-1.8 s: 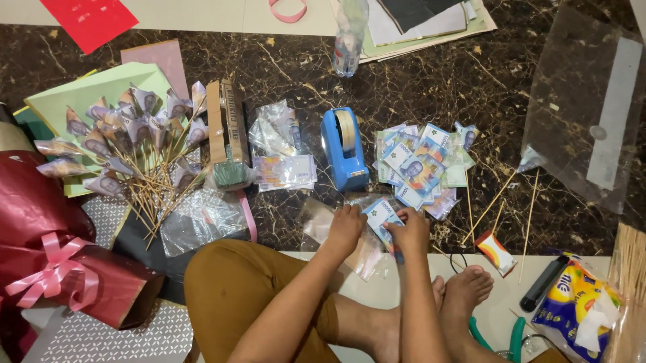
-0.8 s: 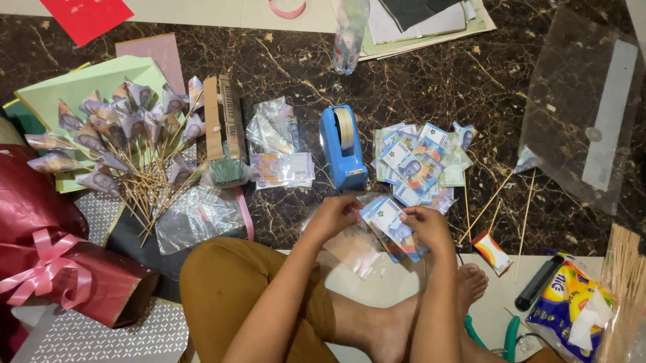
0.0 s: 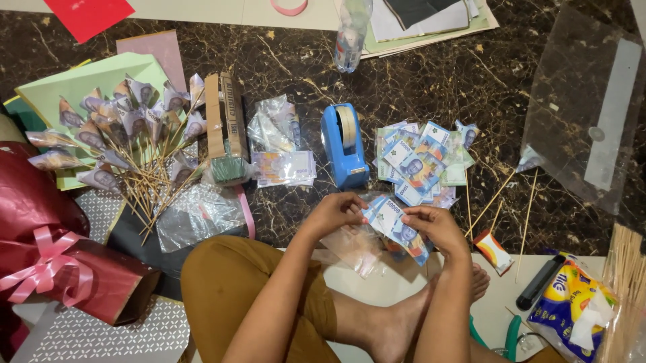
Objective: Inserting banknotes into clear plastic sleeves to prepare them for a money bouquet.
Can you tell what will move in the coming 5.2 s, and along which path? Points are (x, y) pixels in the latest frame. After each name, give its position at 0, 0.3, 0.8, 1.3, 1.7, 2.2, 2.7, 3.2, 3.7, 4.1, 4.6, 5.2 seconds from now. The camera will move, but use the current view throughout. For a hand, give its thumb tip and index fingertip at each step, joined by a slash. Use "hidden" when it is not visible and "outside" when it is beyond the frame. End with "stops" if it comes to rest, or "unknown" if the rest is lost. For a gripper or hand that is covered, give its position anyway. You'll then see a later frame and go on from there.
blue 50000 rupiah banknote: (400, 231) (400, 235) (398, 249) (397, 249) (399, 252) (398, 253) (387, 229) (382, 231) (375, 230) (375, 232) (374, 231) (371, 226)
clear plastic sleeve: (351, 242) (350, 241) (347, 247) (345, 247) (343, 244) (344, 253) (353, 238) (354, 240) (356, 237) (359, 238) (359, 237) (358, 231)
left hand: (359, 222)/(364, 210) (361, 226)/(365, 212) (359, 235)/(363, 222) (360, 235)/(363, 223) (361, 239)/(363, 227) (362, 248)/(366, 237) (355, 232)/(357, 221) (356, 234)/(359, 224) (356, 233)/(360, 223) (357, 232)/(362, 221) (360, 231)/(363, 220) (361, 225)/(365, 209)
right hand: (404, 222)/(405, 212) (401, 226)/(401, 216) (392, 241)/(391, 230) (392, 242)/(389, 225) (395, 247)/(391, 234) (387, 244)/(379, 223) (410, 231)/(409, 213) (407, 232)/(404, 218) (398, 231)/(396, 217) (400, 232)/(397, 218) (398, 232)/(396, 215) (394, 229)/(392, 211)

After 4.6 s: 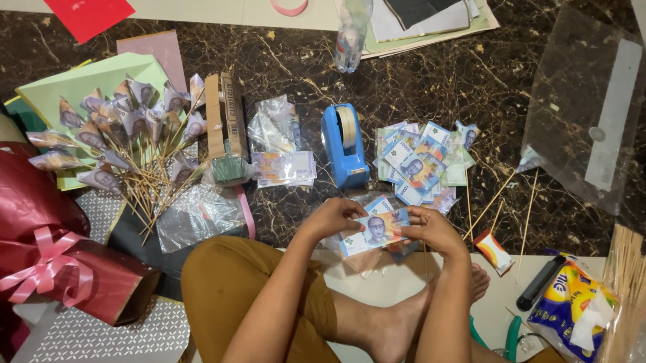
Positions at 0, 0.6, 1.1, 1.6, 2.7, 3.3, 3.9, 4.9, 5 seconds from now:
blue 50000 rupiah banknote: (374, 231) (372, 226) (386, 183) (362, 188) (360, 189) (356, 189) stops
clear plastic sleeve: (359, 237) (359, 231) (371, 175) (354, 185) stops
left hand: (360, 231)/(363, 220) (361, 225)/(365, 209) (371, 197)/(364, 202) (337, 179)/(320, 157) (338, 181)/(332, 169) (344, 182)/(335, 174) (342, 179)/(334, 176) (346, 185)/(335, 181) (347, 185)/(336, 181)
right hand: (398, 232)/(396, 215) (394, 229)/(393, 211) (405, 197)/(413, 193) (380, 201)/(384, 194) (382, 203)/(384, 197) (375, 202)/(380, 193) (378, 198)/(378, 194) (378, 197)/(376, 194) (374, 203)/(373, 197)

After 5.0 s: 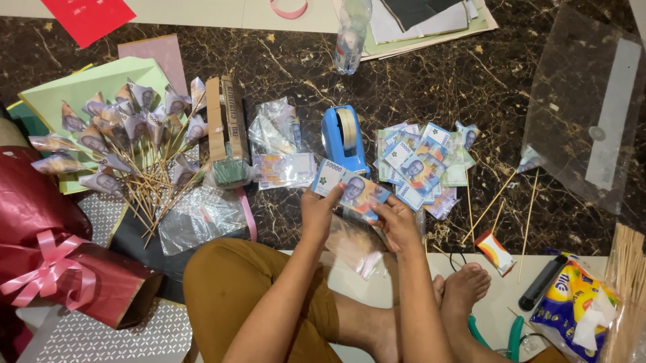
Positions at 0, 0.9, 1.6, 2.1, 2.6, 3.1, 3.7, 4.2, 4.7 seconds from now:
blue 50000 rupiah banknote: (351, 189) (353, 199) (349, 197) (349, 195) (350, 194) (350, 194) (371, 194) (361, 169) (384, 180)
clear plastic sleeve: (353, 190) (355, 200) (351, 198) (351, 197) (352, 196) (352, 196) (371, 194) (363, 169) (384, 180)
left hand: (347, 186)/(336, 182) (336, 182)/(331, 169) (345, 180)/(339, 174) (350, 182)/(343, 185) (353, 188)/(347, 185) (355, 192)/(350, 188) (340, 186)/(335, 179) (330, 185)/(327, 182) (348, 192)/(344, 188)
right hand: (373, 203)/(373, 198) (358, 205)/(369, 210) (359, 200)/(366, 200) (356, 201)/(365, 206) (359, 200)/(368, 205) (357, 199)/(371, 209) (391, 194)/(396, 200) (432, 197)/(403, 196) (423, 186)/(399, 169)

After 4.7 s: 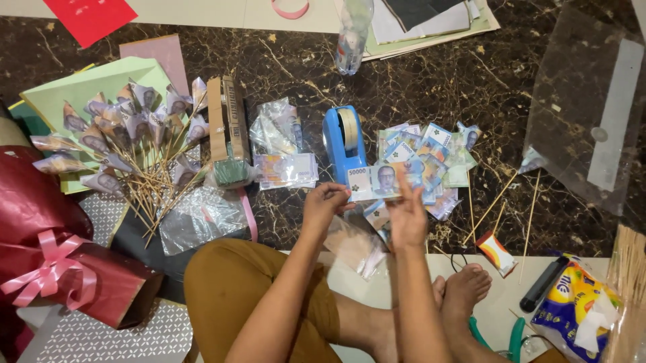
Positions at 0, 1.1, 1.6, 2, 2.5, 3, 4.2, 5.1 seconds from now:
blue 50000 rupiah banknote: (385, 180) (357, 180) (367, 170) (366, 167) (364, 167) (365, 161) (365, 165) (373, 169)
clear plastic sleeve: (385, 180) (357, 182) (367, 172) (366, 169) (364, 169) (365, 163) (365, 167) (373, 171)
left hand: (349, 192)/(345, 188) (360, 208)/(359, 197) (361, 210)/(359, 181) (357, 207)/(355, 180) (353, 205)/(351, 179) (353, 196)/(356, 176) (351, 198)/(345, 174) (350, 196)/(351, 179)
right hand: (424, 187)/(400, 170) (370, 222)/(371, 213) (381, 203)/(387, 195) (394, 199)/(390, 193) (379, 214)/(382, 202) (382, 197)/(392, 188) (378, 198)/(378, 193) (373, 206)/(374, 194)

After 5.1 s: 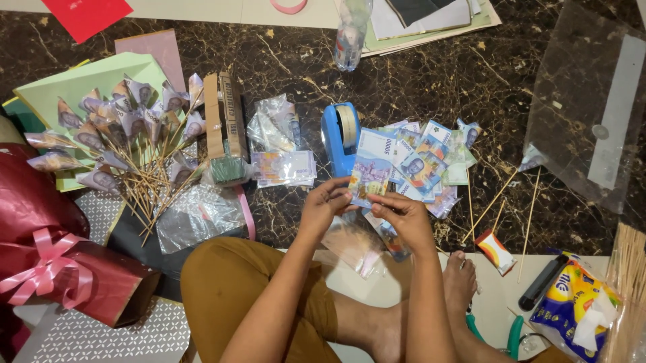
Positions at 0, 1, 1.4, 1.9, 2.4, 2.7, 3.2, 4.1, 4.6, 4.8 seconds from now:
blue 50000 rupiah banknote: (371, 168) (387, 158) (381, 159) (373, 161) (382, 169) (385, 173) (390, 172) (387, 177) stops
clear plastic sleeve: (371, 170) (386, 159) (381, 159) (373, 161) (382, 169) (385, 173) (390, 172) (387, 177) stops
left hand: (349, 195)/(350, 179) (356, 189)/(352, 186) (349, 186)/(345, 179) (348, 187)/(334, 168) (352, 191)/(341, 169) (358, 194)/(350, 169) (356, 196)/(348, 169) (355, 197)/(352, 177) (351, 196)/(348, 174) (354, 198)/(346, 170)
right hand: (372, 206)/(373, 193) (375, 195)/(382, 179) (363, 196)/(371, 179) (355, 199)/(362, 178) (360, 196)/(362, 180) (362, 195)/(363, 176) (360, 208)/(366, 180) (360, 209)/(372, 177) (361, 206)/(366, 180) (362, 204)/(366, 180)

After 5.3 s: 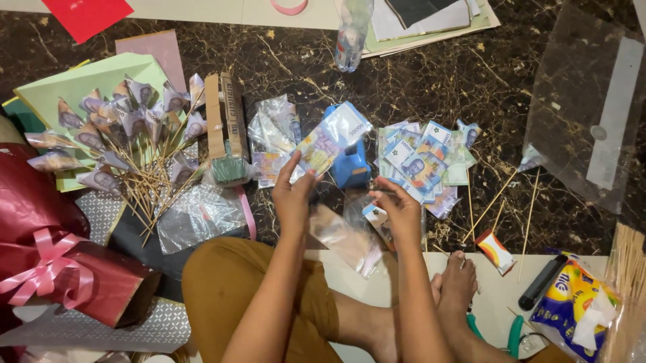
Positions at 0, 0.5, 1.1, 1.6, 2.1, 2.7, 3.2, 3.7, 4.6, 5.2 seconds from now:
blue 50000 rupiah banknote: (329, 142) (326, 137) (334, 139) (341, 142) (346, 146) (366, 172) (372, 193) (371, 194) (371, 194) (375, 205)
clear plastic sleeve: (329, 142) (326, 137) (334, 139) (341, 142) (346, 146) (366, 172) (372, 193) (371, 194) (371, 194) (375, 205)
piece of clear tape: hidden hidden (359, 171) (359, 172) (358, 172) (441, 185) hidden hidden hidden hidden
left hand: (312, 174)/(295, 152) (314, 176)/(306, 160) (317, 174)/(307, 158) (321, 175)/(309, 159) (325, 178)/(313, 159) (342, 190)/(338, 164) (359, 207)/(370, 185) (359, 206)/(373, 185) (359, 207)/(375, 187) (362, 215)/(377, 199)
right hand: (377, 194)/(381, 178) (361, 164)/(363, 165) (367, 173)/(370, 173) (363, 179)/(364, 178) (364, 179)/(364, 179) (445, 186)/(449, 182) (371, 205)/(381, 178) (376, 202)/(386, 181) (376, 202)/(385, 182) (377, 215)/(383, 208)

